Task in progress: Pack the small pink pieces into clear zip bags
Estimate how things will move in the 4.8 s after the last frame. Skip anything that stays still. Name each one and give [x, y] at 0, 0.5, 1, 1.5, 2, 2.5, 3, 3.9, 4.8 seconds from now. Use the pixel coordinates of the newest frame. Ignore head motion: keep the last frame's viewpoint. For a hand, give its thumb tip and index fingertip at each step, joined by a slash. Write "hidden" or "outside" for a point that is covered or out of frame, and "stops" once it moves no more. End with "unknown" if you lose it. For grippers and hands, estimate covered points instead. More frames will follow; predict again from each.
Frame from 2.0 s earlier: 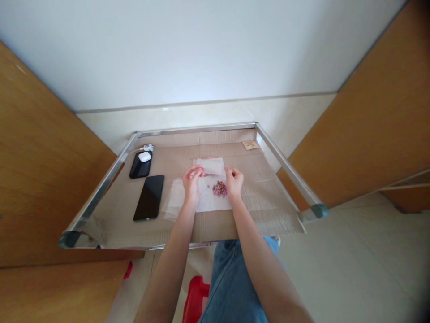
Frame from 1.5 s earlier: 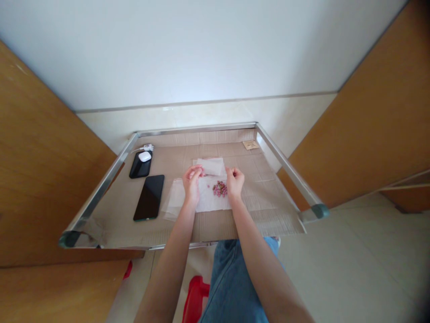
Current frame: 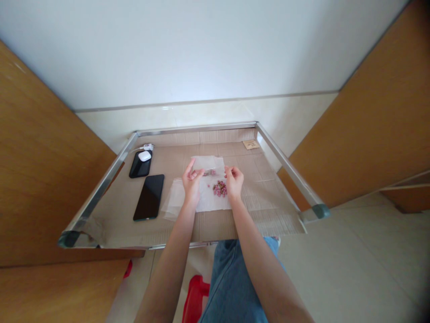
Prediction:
clear zip bag: [205, 166] [208, 167] [209, 166] [207, 172] [206, 183] hidden hidden hidden hidden
left hand: [206, 170]/[195, 158] [211, 173]/[201, 158] [214, 173]/[204, 157] [210, 178]/[197, 163] [212, 185]/[209, 172] [200, 183]/[191, 181] [196, 182]/[190, 174] [200, 181]/[191, 175] [208, 176]/[196, 160]
right hand: [227, 166]/[226, 174] [224, 164]/[218, 168] [220, 166]/[218, 163] [219, 169]/[220, 163] [213, 175]/[213, 164] [217, 169]/[217, 164] [216, 170]/[216, 165] [224, 166]/[224, 164] [225, 166]/[224, 165]

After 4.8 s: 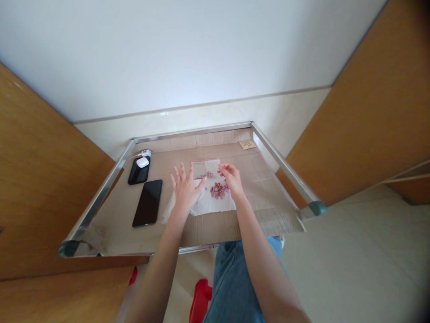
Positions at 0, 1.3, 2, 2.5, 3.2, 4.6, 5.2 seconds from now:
left hand: [204, 178]/[191, 164] [205, 168]/[206, 168] [205, 170]/[206, 170] [203, 169]/[205, 170] [213, 175]/[209, 174] [207, 175]/[208, 178] [208, 174]/[209, 176]
right hand: [220, 168]/[219, 167] [225, 165]/[225, 161] [221, 168]/[221, 171] [223, 169]/[222, 173] [215, 174]/[214, 176] [220, 173]/[219, 175] [215, 176]/[211, 175]

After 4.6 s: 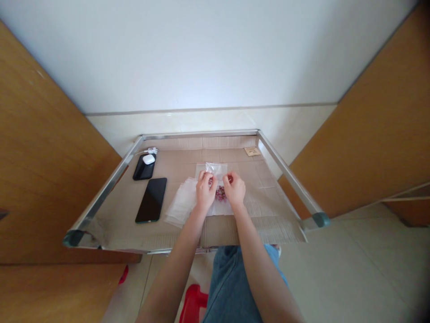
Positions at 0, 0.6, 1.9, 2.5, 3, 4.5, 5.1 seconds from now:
clear zip bag: [214, 172] [213, 171] [222, 172] [224, 169] [228, 168] [223, 170] [222, 168]
left hand: [214, 177]/[215, 181] [215, 177]/[215, 179] [218, 177]/[213, 171] [216, 175]/[211, 171] [222, 180]/[216, 167] stops
right hand: [226, 176]/[224, 179] [221, 179]/[217, 178] [225, 170]/[220, 176] [235, 167]/[225, 166] [240, 166]/[229, 167] [232, 168]/[229, 176] [234, 169]/[236, 177]

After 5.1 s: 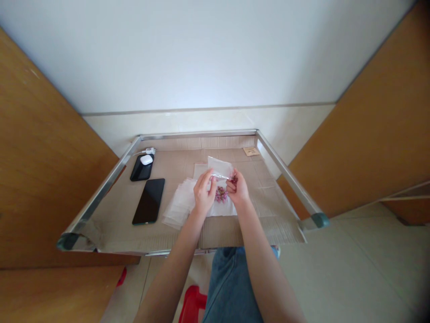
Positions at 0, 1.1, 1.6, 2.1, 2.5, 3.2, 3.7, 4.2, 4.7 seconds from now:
clear zip bag: [220, 169] [211, 166] [212, 167] [211, 166] [212, 166] [212, 166] [213, 166] [211, 166] [204, 169]
left hand: [214, 180]/[214, 170] [207, 178]/[203, 166] [208, 178]/[204, 166] [208, 178]/[204, 166] [208, 178]/[204, 166] [208, 178]/[203, 166] [208, 178]/[204, 166] [208, 178]/[205, 167] [203, 170]/[197, 159]
right hand: [233, 169]/[234, 178] [231, 169]/[230, 182] [224, 171]/[222, 182] [223, 171]/[221, 182] [224, 172]/[221, 181] [226, 170]/[220, 178] [231, 170]/[221, 172] [225, 169]/[220, 175] [226, 169]/[224, 171]

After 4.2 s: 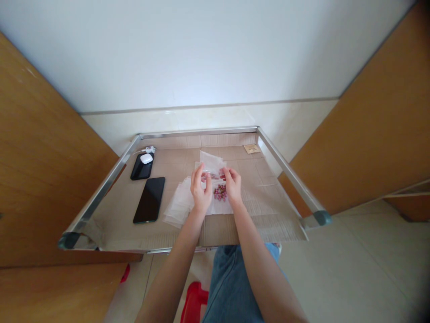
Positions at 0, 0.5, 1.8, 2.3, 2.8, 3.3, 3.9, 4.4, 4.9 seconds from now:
clear zip bag: hidden hidden [219, 169] [219, 169] [218, 169] [220, 167] [222, 167] [229, 163] [230, 163]
left hand: [208, 176]/[205, 165] [203, 168]/[196, 157] [199, 188]/[190, 178] [207, 188]/[195, 172] [196, 186]/[191, 178] [197, 190]/[193, 178] [194, 189]/[188, 184] [199, 181]/[190, 170] [210, 167]/[211, 168]
right hand: [226, 167]/[220, 173] [226, 167]/[224, 169] [222, 176]/[220, 172] [219, 178]/[219, 174] [219, 178]/[220, 173] [219, 175]/[222, 169] [225, 172]/[224, 167] [235, 169]/[232, 164] [236, 169]/[233, 164]

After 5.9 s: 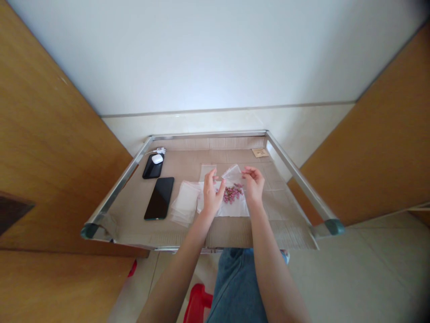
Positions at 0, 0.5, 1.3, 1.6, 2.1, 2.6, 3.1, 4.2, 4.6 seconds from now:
clear zip bag: [232, 176] [228, 177] [222, 177] [221, 178] [220, 177] [222, 178] [222, 183] [226, 181] [226, 176]
left hand: [223, 180]/[216, 169] [218, 177]/[220, 179] [224, 180]/[221, 176] [223, 180]/[223, 179] [224, 181]/[222, 181] [226, 182]/[224, 183] [219, 177]/[219, 185] [223, 185]/[225, 190] [219, 178]/[217, 176]
right hand: [245, 174]/[244, 169] [238, 174]/[239, 167] [223, 178]/[223, 178] [223, 177]/[222, 178] [222, 179]/[220, 180] [225, 177]/[222, 181] [220, 181]/[217, 183] [234, 173]/[231, 174] [232, 172]/[229, 172]

